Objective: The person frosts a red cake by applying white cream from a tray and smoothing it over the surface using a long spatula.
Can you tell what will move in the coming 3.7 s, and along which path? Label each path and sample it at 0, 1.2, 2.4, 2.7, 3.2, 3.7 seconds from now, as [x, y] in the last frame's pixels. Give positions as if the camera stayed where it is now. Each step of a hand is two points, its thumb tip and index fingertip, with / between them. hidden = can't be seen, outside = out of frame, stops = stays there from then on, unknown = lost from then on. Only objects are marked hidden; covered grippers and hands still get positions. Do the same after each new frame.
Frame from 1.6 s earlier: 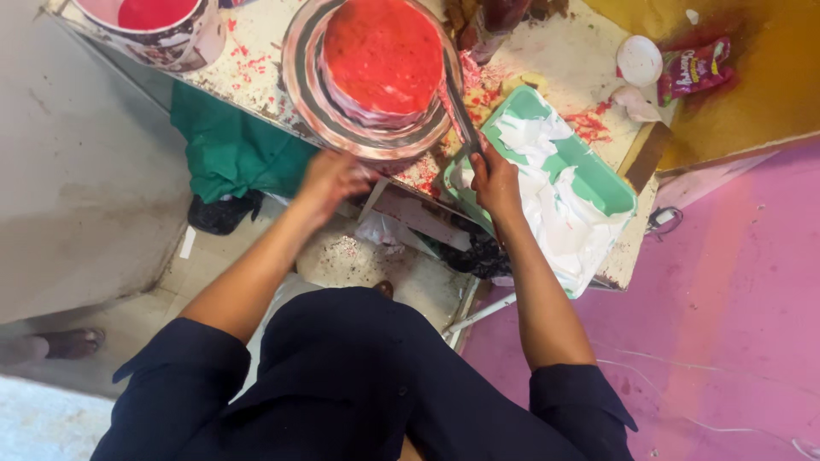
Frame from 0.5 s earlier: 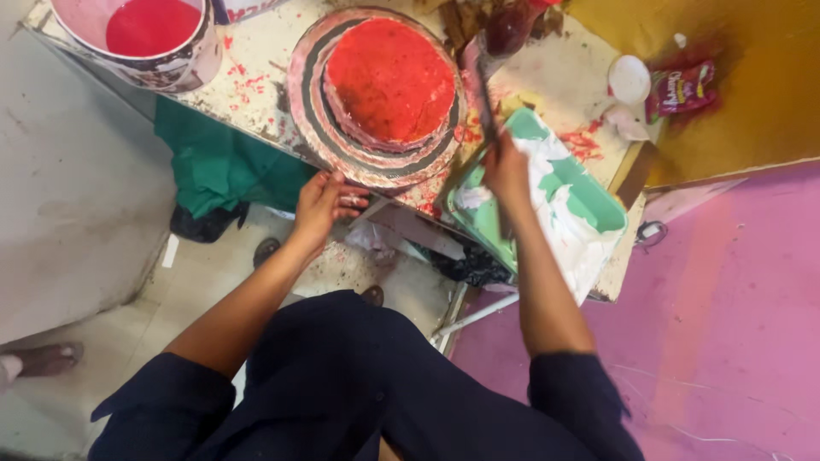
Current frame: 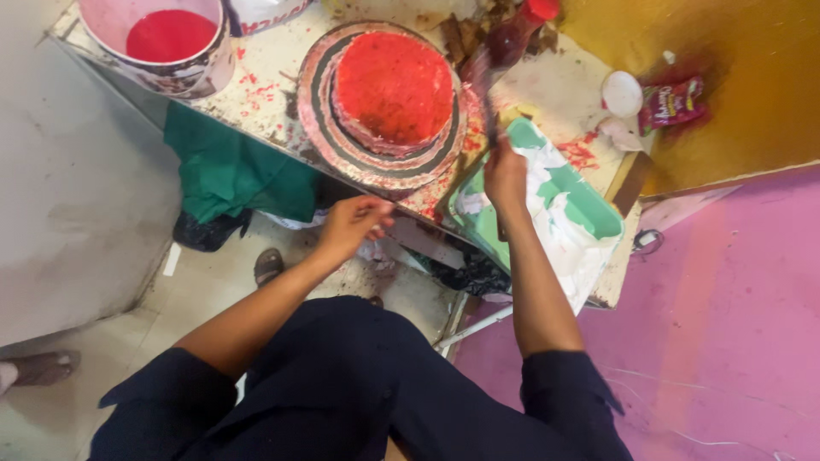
long spatula knives with wooden handle: [492, 134] [409, 58] [419, 62] [425, 72] [510, 244] [429, 263]
round turntable with cake: [382, 102] [400, 118] [407, 120] [410, 120] [410, 132] [401, 141]
left hand: [384, 208]/[390, 208] [294, 122]/[338, 130] [268, 101]/[319, 106] [307, 137]/[355, 154] [304, 139]/[337, 144] [330, 195]/[348, 194]
right hand: [484, 154]/[485, 144] [377, 96]/[371, 82] [393, 102]/[374, 85] [396, 108]/[377, 86] [513, 275]/[516, 244] [417, 291]/[430, 266]

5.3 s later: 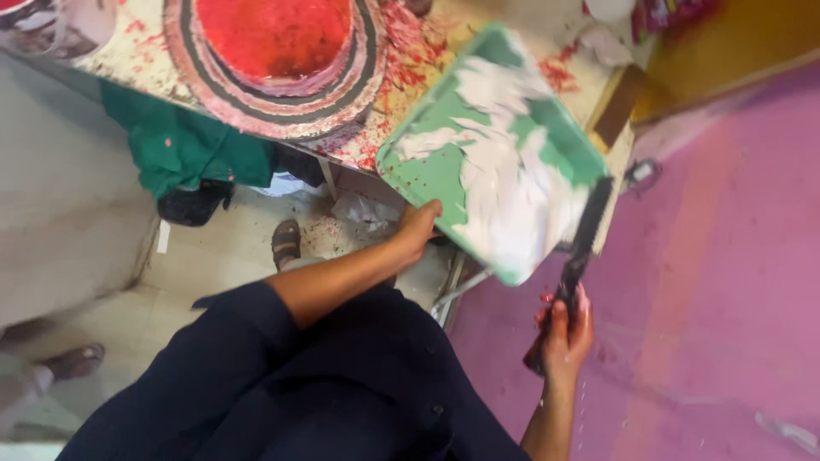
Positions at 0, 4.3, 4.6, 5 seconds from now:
long spatula knives with wooden handle: [574, 269] [484, 211] [610, 315] [636, 303]
green plastic tray of cream: [495, 154] outside [521, 137] [490, 178]
left hand: [440, 205]/[439, 196] outside [434, 62]/[444, 62] [430, 213]/[431, 216]
right hand: [562, 301]/[576, 279] [467, 233]/[484, 208] [575, 328]/[602, 321] [596, 319]/[625, 308]

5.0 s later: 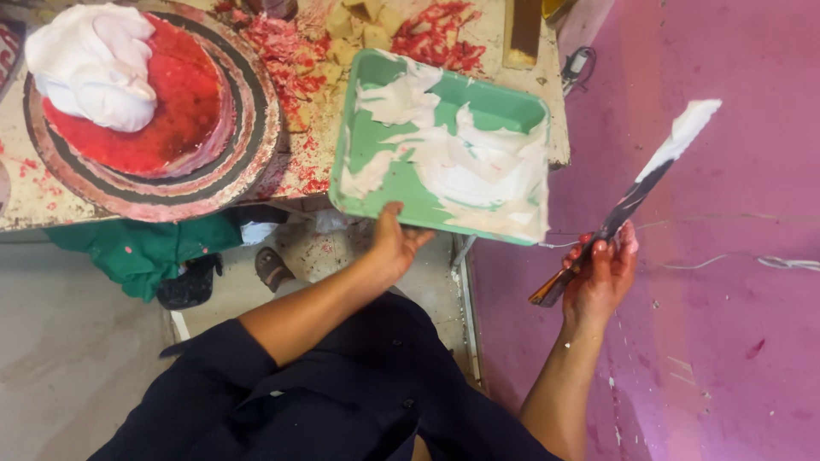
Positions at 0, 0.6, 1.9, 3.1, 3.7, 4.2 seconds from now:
long spatula knives with wooden handle: [628, 207] [243, 85] [211, 156] [196, 181] [213, 174] [207, 189]
green plastic tray of cream: [443, 146] [466, 143] stops
round turntable with cake: [151, 110] [133, 127] [120, 130] [136, 126] [145, 126] [138, 122]
left hand: [404, 201]/[408, 201] [193, 227]/[210, 231] [125, 228]/[146, 226] [101, 216]/[135, 210] [134, 215]/[158, 221] [186, 230]/[209, 224]
right hand: [596, 240]/[620, 216] [309, 130]/[278, 96] [248, 186]/[210, 162] [235, 211]/[209, 190] [247, 215]/[231, 196] [233, 226]/[218, 198]

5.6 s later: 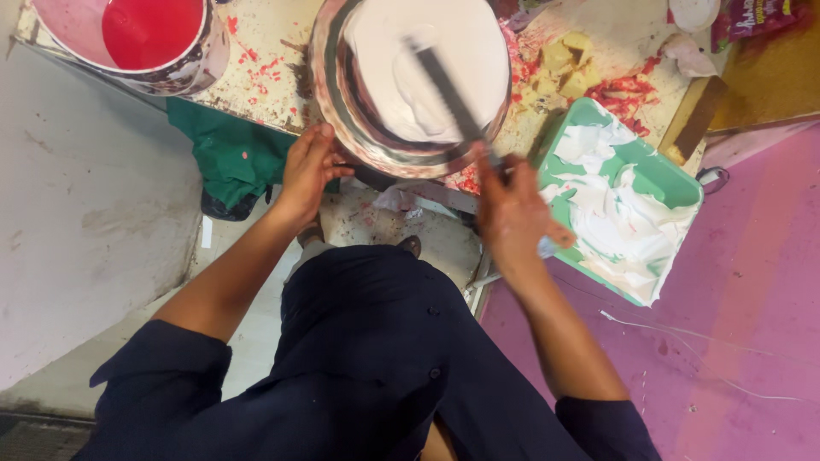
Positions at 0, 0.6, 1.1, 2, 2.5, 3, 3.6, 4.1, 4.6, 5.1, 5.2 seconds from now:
long spatula knives with wooden handle: [479, 143] [457, 155] [491, 165] [708, 315] [662, 266] [592, 204] [529, 174] [565, 116] [479, 30] [453, 79] [476, 86]
round turntable with cake: [410, 77] [417, 78] [427, 83] [444, 99] [389, 89] [442, 96] [436, 104] [448, 102] [458, 104] stops
left hand: [330, 131]/[340, 136] [351, 146]/[359, 143] [384, 170]/[397, 181] [405, 174]/[415, 182] [337, 158]/[349, 161] [391, 177]/[399, 172] [369, 174]/[374, 160] [398, 187]/[408, 170] [414, 187]/[430, 169] [420, 179]/[435, 163] [419, 176]/[440, 169]
right hand: [490, 184]/[482, 149] [456, 203]/[461, 174] [483, 212]/[486, 192] [702, 310]/[718, 284] [660, 283]/[673, 258] [608, 233]/[610, 199] [556, 197]/[532, 174] [582, 139]/[544, 107] [506, 55]/[470, 49] [474, 112]/[447, 87] [499, 92]/[466, 84]

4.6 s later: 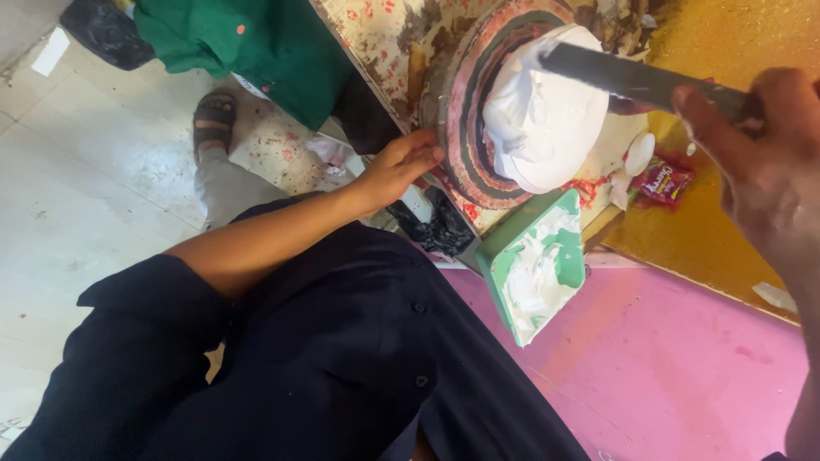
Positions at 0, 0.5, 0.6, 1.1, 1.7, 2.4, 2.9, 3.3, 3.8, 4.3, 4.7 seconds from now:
long spatula knives with wooden handle: [692, 96] [636, 114] [631, 127] [626, 151] [628, 127] [629, 149] [623, 139] [622, 143] [628, 119] [635, 114] [629, 128]
left hand: [438, 153]/[447, 143] [443, 148]/[450, 138] [446, 145]/[454, 147] [439, 127]/[452, 133] [440, 125]/[454, 132] [437, 111]/[455, 129] [425, 96]/[454, 121] [428, 113]/[452, 133] [432, 122]/[455, 145] stops
right hand: [700, 132]/[664, 102] [638, 153]/[616, 112] [654, 148]/[617, 119] [640, 169]/[601, 137] [639, 160]/[616, 126] [626, 158]/[600, 126] [627, 159]/[605, 126] [636, 162]/[608, 131] [642, 150]/[618, 119] [653, 145]/[619, 118] [643, 149]/[611, 122]

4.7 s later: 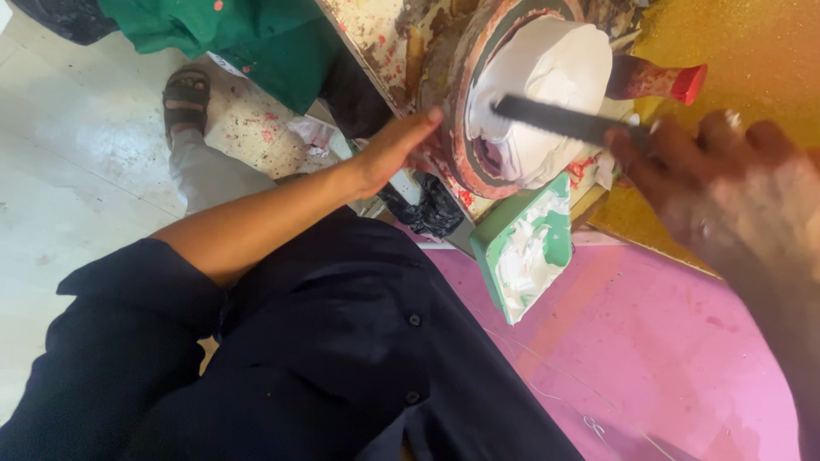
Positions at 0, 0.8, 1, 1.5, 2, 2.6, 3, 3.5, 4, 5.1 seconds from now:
long spatula knives with wooden handle: [641, 138] [647, 120] [631, 163] [640, 188] [632, 179] [629, 284] [536, 313] [485, 325] [451, 358] [607, 133]
round turntable with cake: [528, 92] [528, 94] [525, 95] [521, 100] [522, 99] [516, 105] [497, 98] [448, 47] [494, 80] [512, 88]
left hand: [436, 112]/[455, 143] [438, 117]/[460, 144] [432, 100]/[456, 130] [435, 93]/[454, 120] [429, 103]/[449, 135] [412, 80]/[427, 89] [422, 110]/[420, 119] [368, 60]/[370, 53] [418, 96]/[410, 95] [423, 95]/[443, 92]
right hand: [653, 162]/[623, 131] [648, 163]/[635, 124] [639, 183]/[613, 149] [642, 190]/[614, 162] [638, 191]/[612, 164] [610, 295]/[602, 271] [521, 333]/[535, 321] [477, 343]/[486, 331] [434, 362]/[449, 354] [634, 151]/[603, 115]

